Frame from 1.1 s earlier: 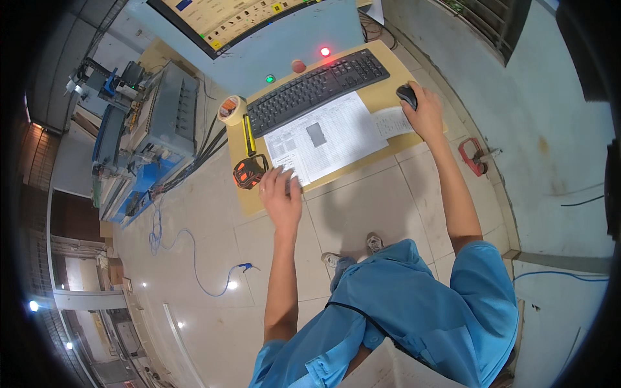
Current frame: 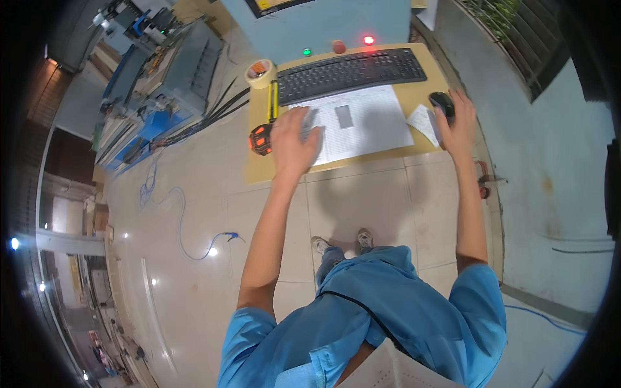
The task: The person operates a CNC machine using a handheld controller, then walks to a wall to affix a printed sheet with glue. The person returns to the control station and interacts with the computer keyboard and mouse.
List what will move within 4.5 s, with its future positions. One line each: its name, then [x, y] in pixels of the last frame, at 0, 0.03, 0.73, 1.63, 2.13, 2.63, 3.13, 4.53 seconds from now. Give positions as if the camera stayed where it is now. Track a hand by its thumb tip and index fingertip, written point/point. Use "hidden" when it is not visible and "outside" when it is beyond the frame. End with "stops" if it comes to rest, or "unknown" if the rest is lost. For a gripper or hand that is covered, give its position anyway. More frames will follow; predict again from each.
orange and black tape measure: [261, 139] [261, 139] [249, 135] [276, 126] stops
small white paper slip: [423, 123] [422, 123] hidden [299, 135] stops
black computer mouse: [442, 105] [442, 105] [442, 105] [437, 94] stops
left hand: [321, 129]/[313, 109] [307, 132]/[294, 110] [265, 136]/[241, 131] [261, 136]/[243, 132] [258, 140]/[257, 139] stops
right hand: [435, 115]/[447, 93] [434, 119]/[445, 95] [325, 133]/[318, 125] [434, 96]/[448, 76] [430, 100]/[434, 83] stops

